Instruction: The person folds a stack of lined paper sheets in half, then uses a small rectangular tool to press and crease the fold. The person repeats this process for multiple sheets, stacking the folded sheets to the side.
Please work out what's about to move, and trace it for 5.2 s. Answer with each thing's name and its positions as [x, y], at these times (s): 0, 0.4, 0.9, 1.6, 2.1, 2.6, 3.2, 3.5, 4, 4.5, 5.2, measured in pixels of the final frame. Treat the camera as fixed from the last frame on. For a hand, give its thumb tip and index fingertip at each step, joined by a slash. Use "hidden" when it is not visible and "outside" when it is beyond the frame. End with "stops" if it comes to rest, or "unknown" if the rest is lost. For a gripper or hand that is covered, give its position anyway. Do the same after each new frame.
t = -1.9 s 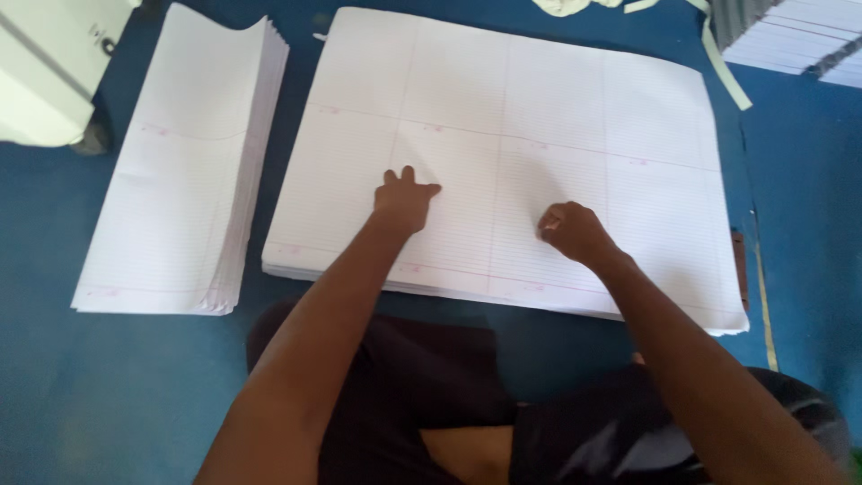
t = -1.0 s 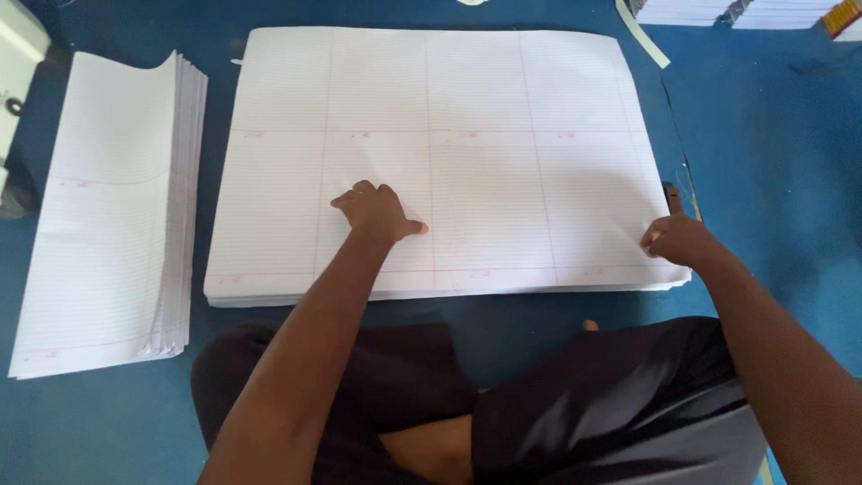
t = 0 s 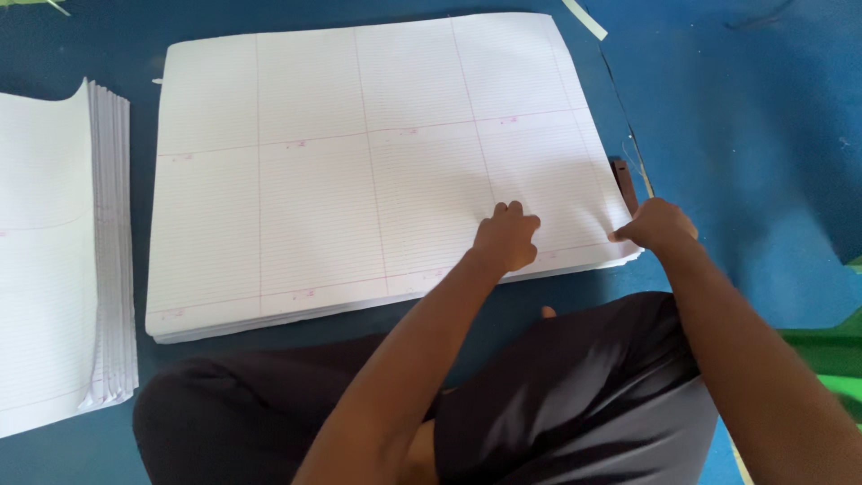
bunch of lined paper sheets: [373, 155] [373, 155] [376, 148] [383, 147] [389, 146] [396, 145] [401, 145] [401, 143] [420, 136] [426, 133] [415, 143]
left hand: [525, 249]/[532, 232] [517, 253]/[531, 228] [519, 249]/[532, 224] [525, 249]/[537, 223] [535, 247]/[539, 222] [541, 245]/[543, 214] [567, 237]/[561, 213] [607, 223]/[595, 201] [573, 151]/[574, 166] [549, 137]/[560, 151] [575, 113]/[569, 125]
right hand: [606, 240]/[638, 230] [607, 236]/[632, 232] [624, 235]/[636, 239] [633, 235]/[645, 233] [634, 235]/[648, 234] [637, 236]/[658, 223] [643, 239]/[646, 256] [644, 243]/[652, 257] [625, 231]/[642, 239] [629, 261]/[648, 266] [643, 271]/[657, 273]

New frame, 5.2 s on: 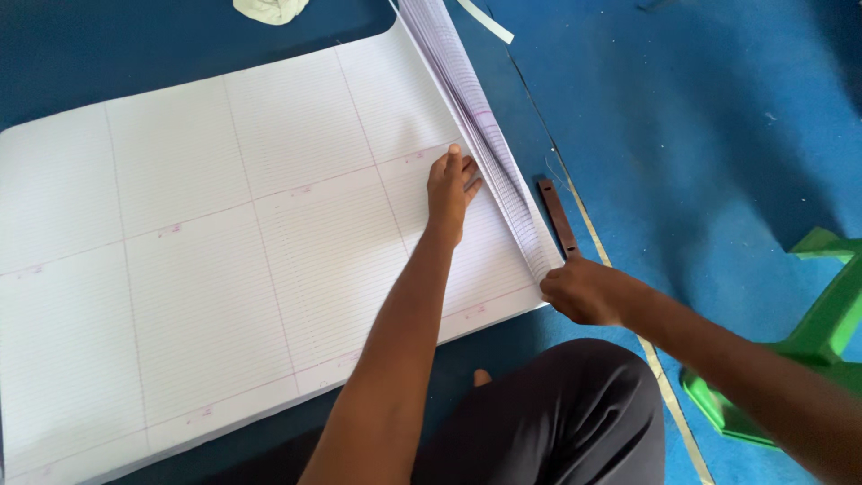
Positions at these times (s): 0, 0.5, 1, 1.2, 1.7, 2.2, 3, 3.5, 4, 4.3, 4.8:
left hand: [453, 146]/[459, 152] [492, 148]/[455, 147] [490, 156]/[460, 145] [495, 161]/[449, 131] [489, 150]/[480, 141] [500, 155]/[478, 145] [481, 167]/[474, 132] [501, 149]/[484, 142] [489, 153]/[488, 160] [487, 152]/[486, 160] [481, 154]/[482, 161]
right hand: [549, 302]/[563, 303] [549, 302]/[562, 301] [549, 303]/[562, 300] [549, 302]/[563, 301] [549, 302]/[564, 300] [548, 303]/[561, 301] [549, 299]/[563, 297] [548, 297]/[563, 295] [552, 294]/[566, 292] [556, 294]/[578, 290] [502, 197]/[527, 176]

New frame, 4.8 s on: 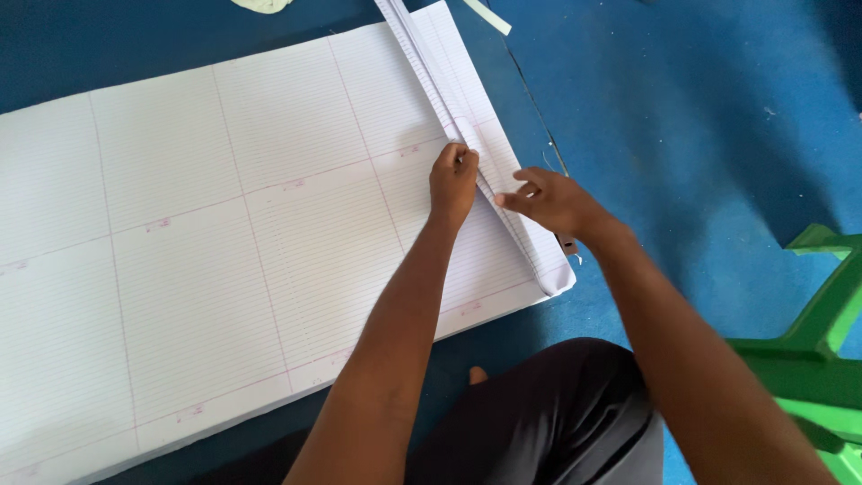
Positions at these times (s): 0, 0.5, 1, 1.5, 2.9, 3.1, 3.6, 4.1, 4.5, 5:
bunch of lined paper sheets: [250, 220] [252, 221] [252, 219] [251, 209] [254, 201] [252, 203] [258, 205] [266, 204] [295, 196] [345, 177]
left hand: [474, 154]/[475, 162] [478, 144]/[455, 121] [468, 142]/[459, 135] [516, 286]/[538, 307] [19, 428]/[47, 403] outside/[24, 419] outside [4, 373]/[10, 377] [46, 361]/[54, 364] [109, 342]/[112, 348]
right hand: [494, 200]/[520, 178] [500, 182]/[507, 187] [531, 193]/[529, 195] [535, 173]/[536, 169] [538, 172]/[538, 176] [538, 171]/[539, 177] [536, 161]/[544, 165] [543, 155]/[548, 165] [572, 140]/[581, 150] [607, 97]/[612, 119]

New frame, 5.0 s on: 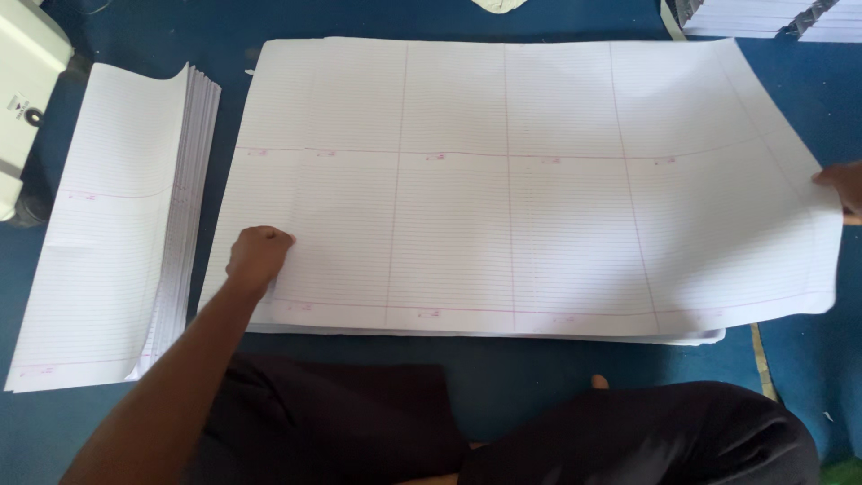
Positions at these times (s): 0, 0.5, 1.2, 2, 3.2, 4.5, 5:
bunch of lined paper sheets: [519, 172] [535, 162] [499, 166] [470, 170] [458, 171] [432, 171] [428, 171]
left hand: [292, 238]/[288, 244] [310, 231]/[309, 242] [334, 218]/[333, 208] [376, 197]/[372, 198] [365, 186]/[359, 184] [325, 192]/[317, 187] [326, 192]/[317, 184]
right hand: [801, 179]/[796, 202] [785, 113]/[798, 131] [563, 158]/[576, 174] [428, 192]/[437, 204] [469, 168]/[472, 169] [543, 171]/[559, 147] [539, 174]/[553, 149]

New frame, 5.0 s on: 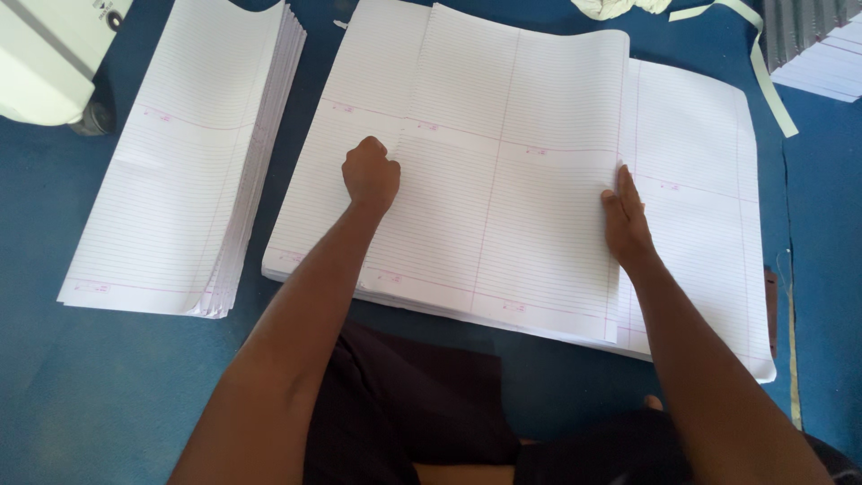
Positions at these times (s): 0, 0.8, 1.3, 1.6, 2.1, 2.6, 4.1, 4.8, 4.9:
small brown rectangular creasing tool: [772, 310] [772, 310] [772, 310] [772, 310] [772, 310] [780, 314] [629, 269] [634, 235] [633, 222]
left hand: [390, 164]/[382, 154] [408, 167]/[411, 164] [451, 202]/[428, 173] [445, 185]/[460, 159] [448, 193]/[454, 160] [467, 217]/[454, 166] [471, 213]/[458, 161] [470, 217]/[466, 157] [470, 216]/[465, 157]
right hand: [609, 191]/[624, 169] [591, 200]/[617, 169] [603, 193]/[622, 173] [668, 219]/[682, 206] [780, 285]/[775, 290] [747, 311]/[766, 310] [614, 288]/[590, 272] [629, 264]/[603, 248] [629, 251]/[605, 234]

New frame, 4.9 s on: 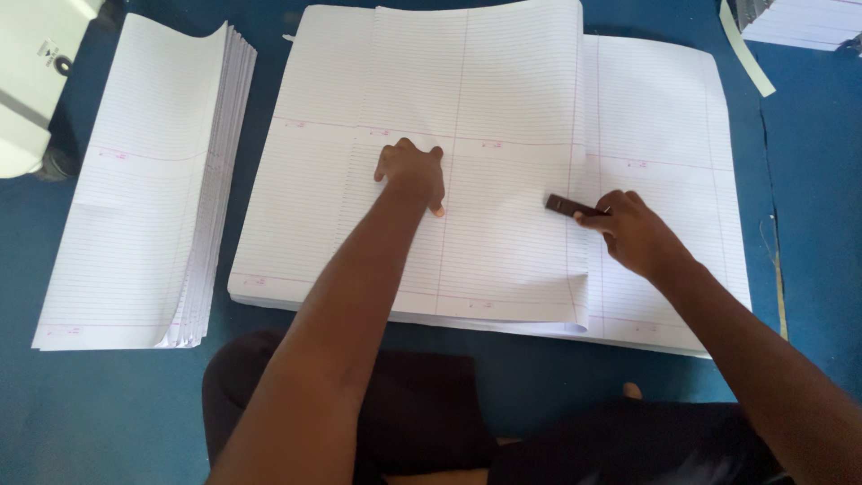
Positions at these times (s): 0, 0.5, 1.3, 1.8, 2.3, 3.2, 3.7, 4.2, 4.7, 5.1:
small brown rectangular creasing tool: [580, 212] [582, 147] [580, 70] [578, 40] [579, 34] [596, 119] [605, 180] [605, 249] [604, 314] [602, 336]
left hand: [438, 216]/[428, 155] [438, 217]/[431, 156] [434, 224]/[431, 156] [432, 228]/[430, 156] [431, 228]/[430, 157] [436, 220]/[431, 157] [440, 215]/[420, 169] stops
right hand: [604, 233]/[578, 219] [597, 173]/[578, 161] [593, 110]/[577, 95] [590, 77]/[574, 62] [598, 74]/[579, 53] [609, 150]/[584, 128] [609, 195]/[579, 175] [601, 246]/[576, 229] [606, 317]/[573, 290] [607, 331]/[572, 305]

